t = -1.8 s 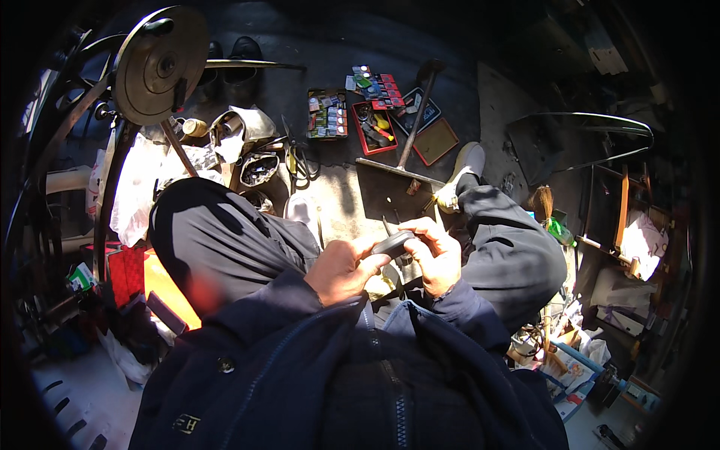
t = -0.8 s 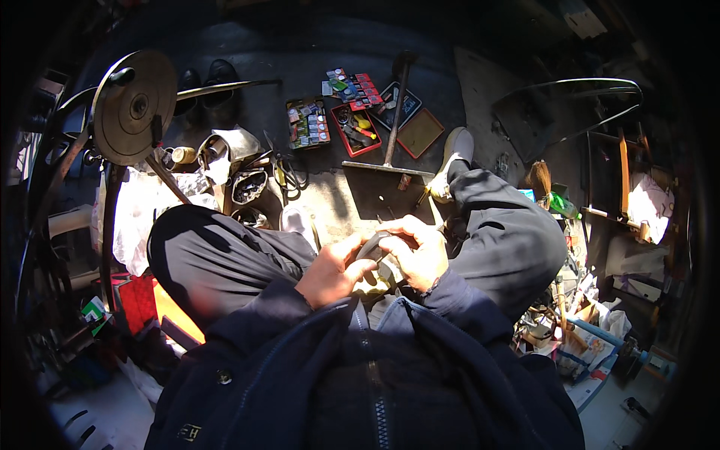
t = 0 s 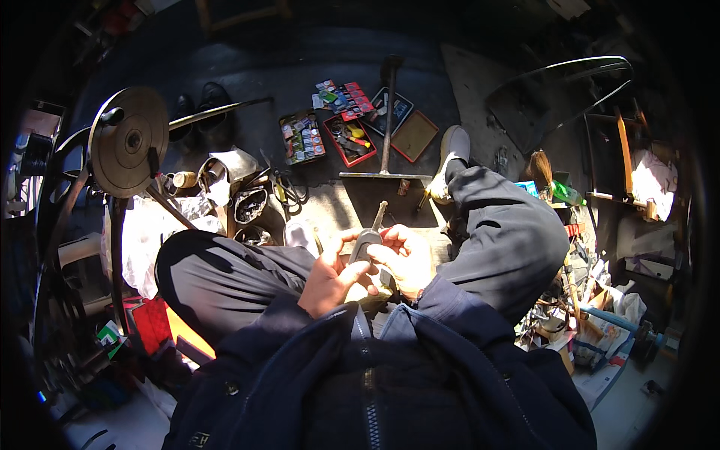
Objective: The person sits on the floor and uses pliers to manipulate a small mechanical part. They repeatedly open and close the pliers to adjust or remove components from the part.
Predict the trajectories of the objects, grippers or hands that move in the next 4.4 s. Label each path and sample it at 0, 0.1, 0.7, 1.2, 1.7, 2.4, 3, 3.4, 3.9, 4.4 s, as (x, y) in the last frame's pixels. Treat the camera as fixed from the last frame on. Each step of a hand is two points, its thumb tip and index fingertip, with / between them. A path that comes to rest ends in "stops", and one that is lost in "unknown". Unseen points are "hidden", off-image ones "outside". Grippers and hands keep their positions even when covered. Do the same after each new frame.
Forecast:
black car key fob: (364, 246) (365, 246) (356, 252) (357, 253) (351, 250) (348, 250) (350, 241) (351, 239) (351, 240) (355, 249)
left hand: (367, 265)/(365, 239) (366, 264)/(366, 239) (350, 256)/(349, 241) (353, 255)/(357, 244) (341, 247)/(346, 237) (328, 255)/(330, 233) (343, 244)/(342, 227) (347, 244)/(344, 228) (348, 242)/(347, 227) (358, 254)/(356, 240)
right hand: (371, 251)/(377, 240) (370, 253)/(378, 241) (358, 270)/(367, 252) (367, 269)/(371, 255) (367, 268)/(363, 247) (362, 262)/(366, 246) (353, 263)/(362, 251) (354, 262)/(362, 248) (355, 263)/(363, 252) (357, 228)/(345, 203)

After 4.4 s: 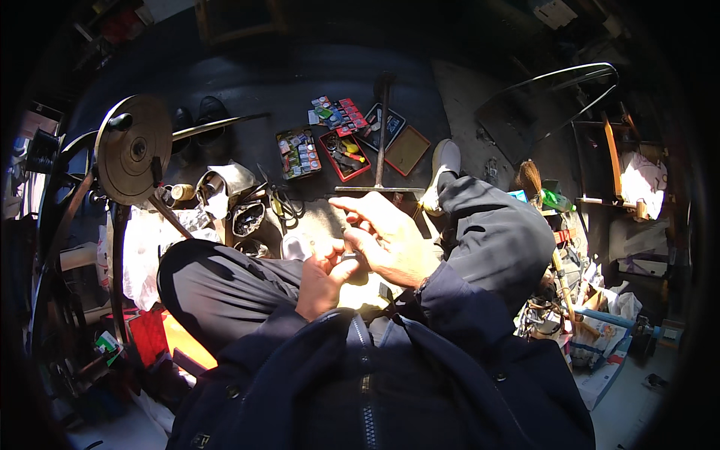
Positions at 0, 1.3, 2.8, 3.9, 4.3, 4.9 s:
black car key fob: (352, 259) (342, 252) (344, 250) (343, 249) (335, 252) (323, 250)
left hand: (355, 263)/(354, 250) (334, 250)/(335, 231) (337, 252)/(339, 236) (324, 250)/(345, 232) (318, 237)/(343, 225) (304, 234)/(331, 225)
right hand: (355, 237)/(344, 213) (345, 275)/(349, 256) (350, 272)/(352, 252) (344, 266)/(342, 260) (337, 269)/(334, 262) (349, 257)/(340, 260)

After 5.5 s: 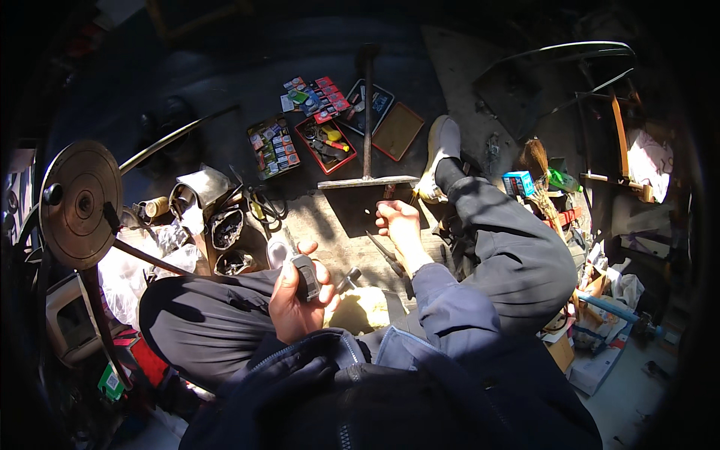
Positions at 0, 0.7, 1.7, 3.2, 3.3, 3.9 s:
yellow and black screwdriver: (413, 198) (413, 198) (421, 205) (324, 294) stops
right hand: (380, 205)/(376, 206) (405, 215)/(403, 218) (427, 199)/(424, 201) (346, 295)/(344, 278) (346, 296)/(344, 279) (340, 296)/(332, 272)

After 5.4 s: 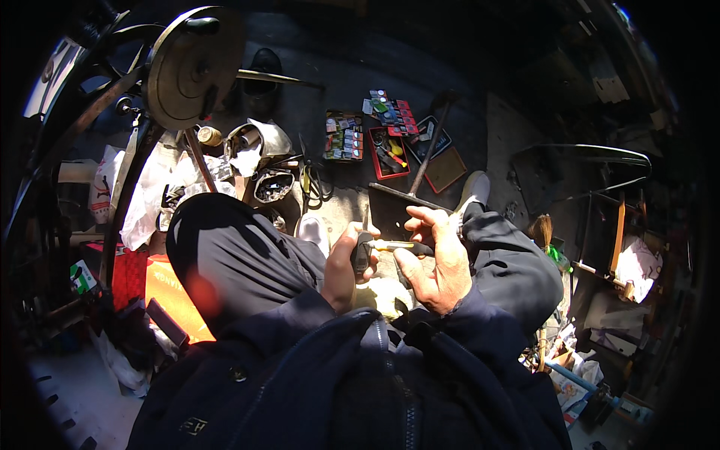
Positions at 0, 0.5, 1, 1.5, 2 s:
right hand: (401, 245)/(410, 225) (401, 248)/(407, 235) (400, 252)/(407, 237) stops

